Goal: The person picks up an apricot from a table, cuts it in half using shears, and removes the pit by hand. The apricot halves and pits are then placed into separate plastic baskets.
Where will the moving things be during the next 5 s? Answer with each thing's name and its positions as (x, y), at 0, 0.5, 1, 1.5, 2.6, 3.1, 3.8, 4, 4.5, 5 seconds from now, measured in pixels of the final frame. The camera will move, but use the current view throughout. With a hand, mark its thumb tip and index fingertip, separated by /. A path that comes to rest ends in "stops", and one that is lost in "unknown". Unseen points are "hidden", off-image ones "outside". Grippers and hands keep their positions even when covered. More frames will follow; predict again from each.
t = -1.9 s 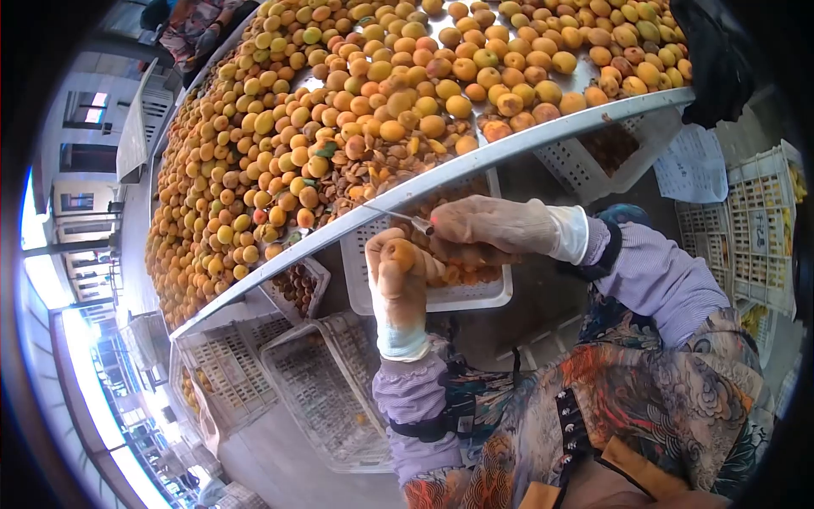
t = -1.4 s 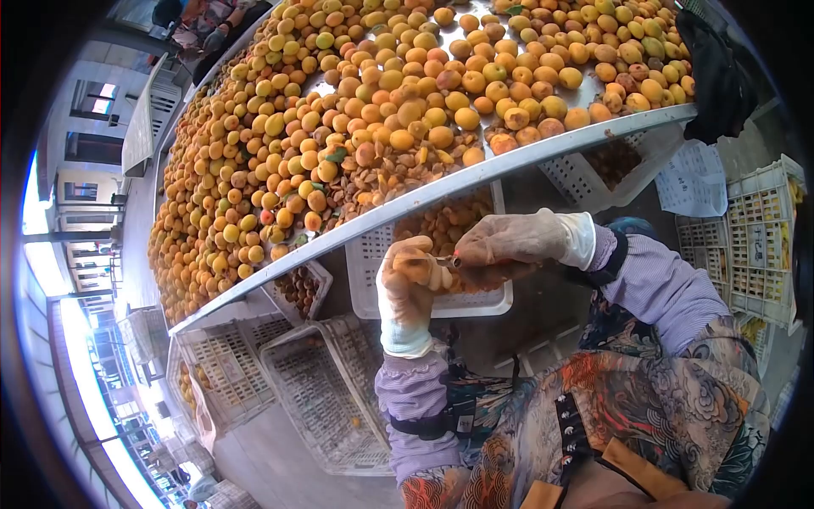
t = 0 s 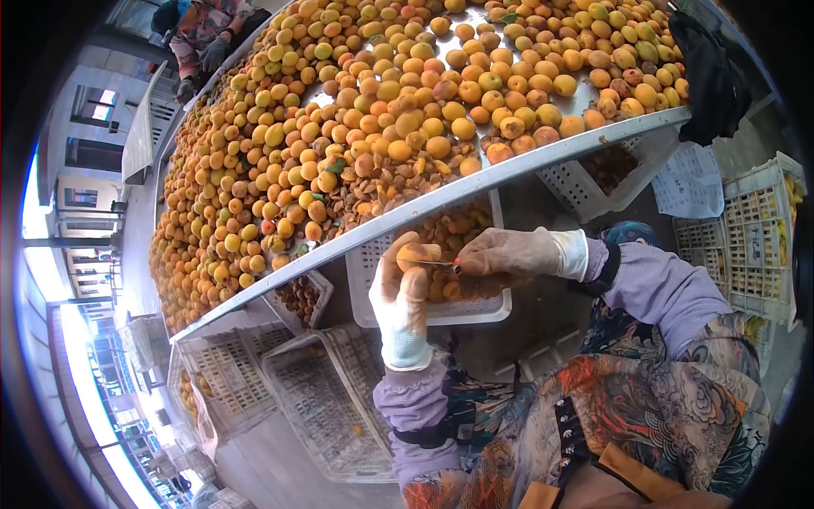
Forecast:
red-handled curved knife: (450, 265) (447, 266) (447, 262) (441, 260) (438, 250) (437, 256) (429, 258) (430, 260) (427, 262) (414, 274)
left hand: (412, 276)/(408, 237) (421, 270)/(395, 238) (411, 266)/(406, 235) (416, 257)/(410, 226) (425, 244)/(417, 227) (407, 246)/(428, 235) (407, 248)/(418, 238) (399, 253)/(424, 237) (393, 254)/(410, 232) (381, 266)/(397, 243)
right hand: (472, 277)/(472, 288) (461, 267)/(470, 290) (462, 268)/(478, 274) (466, 282)/(466, 280) (451, 251)/(457, 275) (449, 266)/(454, 285) (449, 280)/(454, 290) (441, 258)/(458, 293) (433, 268)/(454, 293) (423, 275)/(451, 305)

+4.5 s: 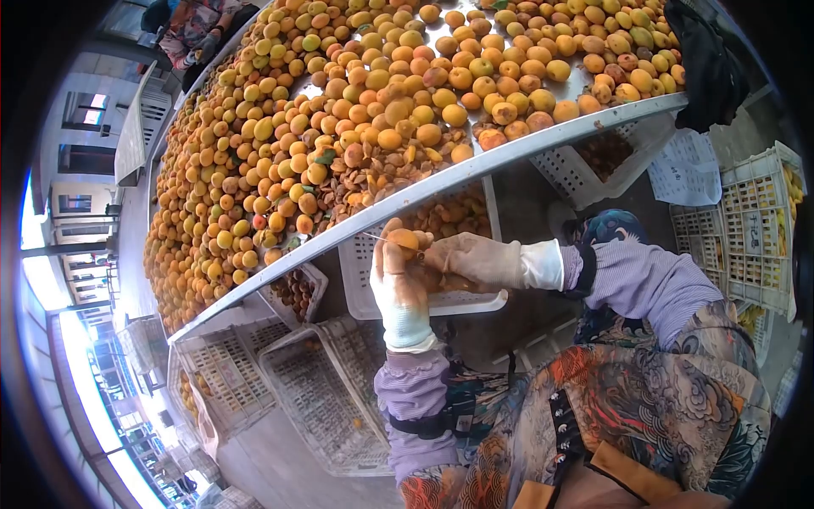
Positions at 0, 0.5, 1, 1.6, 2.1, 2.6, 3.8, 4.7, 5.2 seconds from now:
red-handled curved knife: (418, 252) (406, 265) (403, 203) (453, 135) (447, 137) (463, 134) (488, 111) (504, 105) (547, 75)
orange apricot: (402, 243) (390, 251) (386, 267) (461, 248) (458, 252) (458, 244) hidden hidden hidden
left hand: (383, 245)/(401, 222) (372, 257)/(389, 234) (358, 269)/(373, 248) (442, 247)/(464, 227) (453, 247)/(447, 230) (472, 247)/(454, 226) (392, 216)/(393, 206) (340, 198)/(346, 191) (447, 138)/(434, 120)
right hand: (425, 258)/(448, 283) (414, 266)/(445, 296) (417, 216)/(412, 249) (433, 162)/(430, 169) (437, 162)/(433, 177) (444, 146)/(447, 161) (472, 135)/(476, 147) (492, 125)/(491, 142) (531, 82)/(529, 102)

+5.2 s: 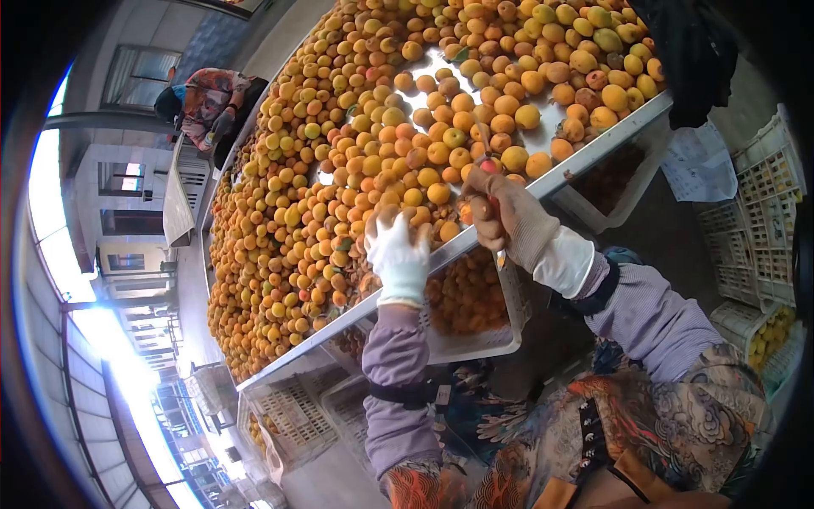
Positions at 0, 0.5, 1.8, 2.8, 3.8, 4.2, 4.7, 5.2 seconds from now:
red-handled curved knife: (487, 159) (439, 203) (413, 304) (416, 323) hidden hidden (402, 343) (415, 342)
orange apricot: (390, 215) (392, 221) (397, 298) (395, 308) (397, 312) (398, 313) (394, 325) (403, 323)
left hand: (426, 227)/(411, 214) (393, 232)/(385, 216) (395, 313)/(390, 286) (390, 311)/(397, 294) unknown
right hand: (471, 173)/(474, 193) (452, 200)/(442, 236) (426, 314)/(432, 331) (412, 320)/(428, 342) unknown

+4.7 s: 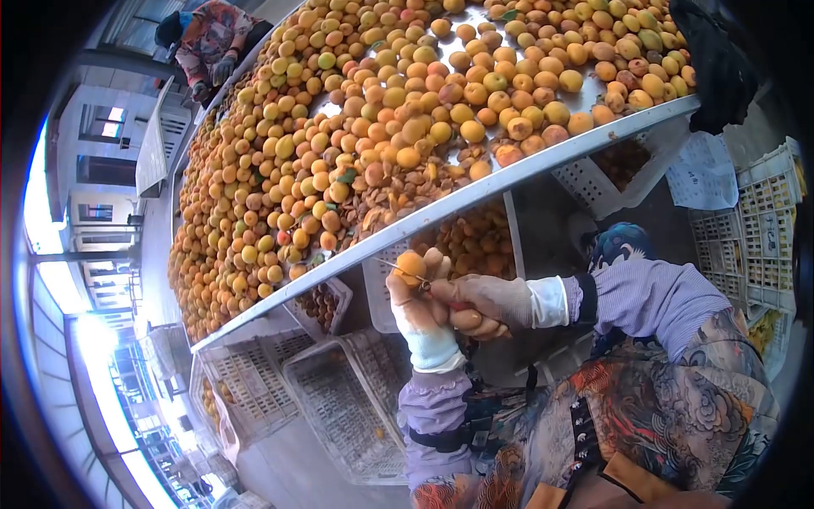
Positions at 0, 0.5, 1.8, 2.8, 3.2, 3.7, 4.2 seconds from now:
red-handled curved knife: (427, 285) (437, 289) (460, 169) (462, 158) (458, 166) (475, 155) (459, 167)
orange apricot: (410, 267) (416, 269) (464, 266) (466, 262) (465, 263) (472, 261) hidden
left hand: (386, 282)/(412, 258) (391, 284)/(417, 262) (435, 255)/(478, 261) (441, 256)/(467, 257) (441, 253)/(467, 245) (453, 262)/(460, 249) (458, 256)/(468, 251)
right hand: (438, 280)/(452, 322) (441, 285)/(447, 322) (443, 199)/(445, 218) (444, 180)/(443, 200) (438, 192)/(440, 200) (453, 170)/(454, 192) (440, 185)/(440, 201)

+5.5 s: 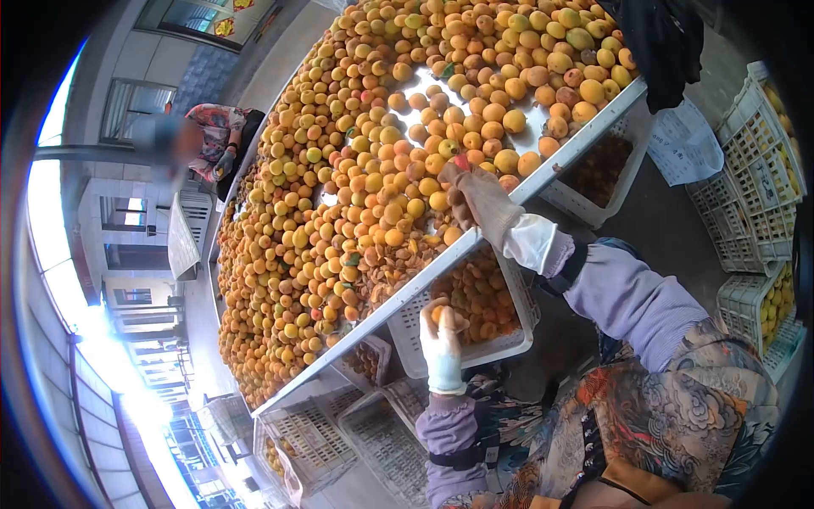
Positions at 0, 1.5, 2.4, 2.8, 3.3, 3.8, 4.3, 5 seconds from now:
red-handled curved knife: (459, 160) (481, 144) (410, 317) (414, 313) (416, 313) (421, 321) (413, 323) (422, 322)
yellow apricot: hidden (422, 166) (396, 317) (395, 314) (399, 315) (399, 321) (395, 322) (399, 315)
left hand: (441, 313)/(440, 302) (429, 175)/(409, 169) (398, 332)/(379, 304) (397, 331)/(381, 302) (384, 333)/(387, 297) (385, 336)/(390, 299) (398, 334)/(387, 305) (388, 325)/(400, 300)
right hand: (444, 167)/(449, 184) (479, 140)/(470, 164) (419, 319)/(436, 334) (421, 312)/(442, 328) (425, 315)/(446, 330) (427, 324)/(445, 342) (418, 327)/(441, 348) (428, 325)/(442, 344)

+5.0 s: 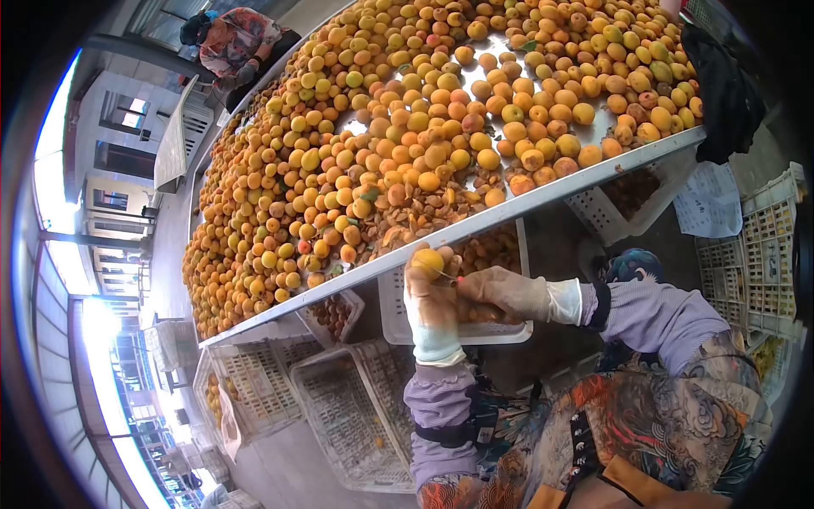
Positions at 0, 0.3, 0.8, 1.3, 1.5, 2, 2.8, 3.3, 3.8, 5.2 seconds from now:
red-handled curved knife: (453, 279) (452, 279) (457, 276) (456, 280) (454, 286) (450, 286) (436, 290) (434, 293) (435, 264) (452, 279)
yellow apricot: (427, 263) (422, 265) (435, 268) (437, 269) (439, 273) (432, 272) (420, 277) (412, 284) (435, 289) (489, 315)
left hand: (416, 271)/(429, 247) (410, 266)/(424, 250) (422, 267)/(438, 254) (416, 267)/(443, 258) (421, 267)/(444, 262) (412, 271)/(445, 264) (391, 282)/(427, 263) (388, 288)/(413, 270) (416, 290)/(434, 281) (463, 283)/(504, 304)
right hand: (462, 283)/(465, 309) (464, 288)/(466, 308) (461, 284)/(458, 298) (458, 287)/(464, 306) (459, 292)/(464, 311) (457, 284)/(467, 316) (445, 300)/(457, 315) (439, 307)/(453, 311) (435, 295)/(439, 281) (437, 306)/(444, 301)

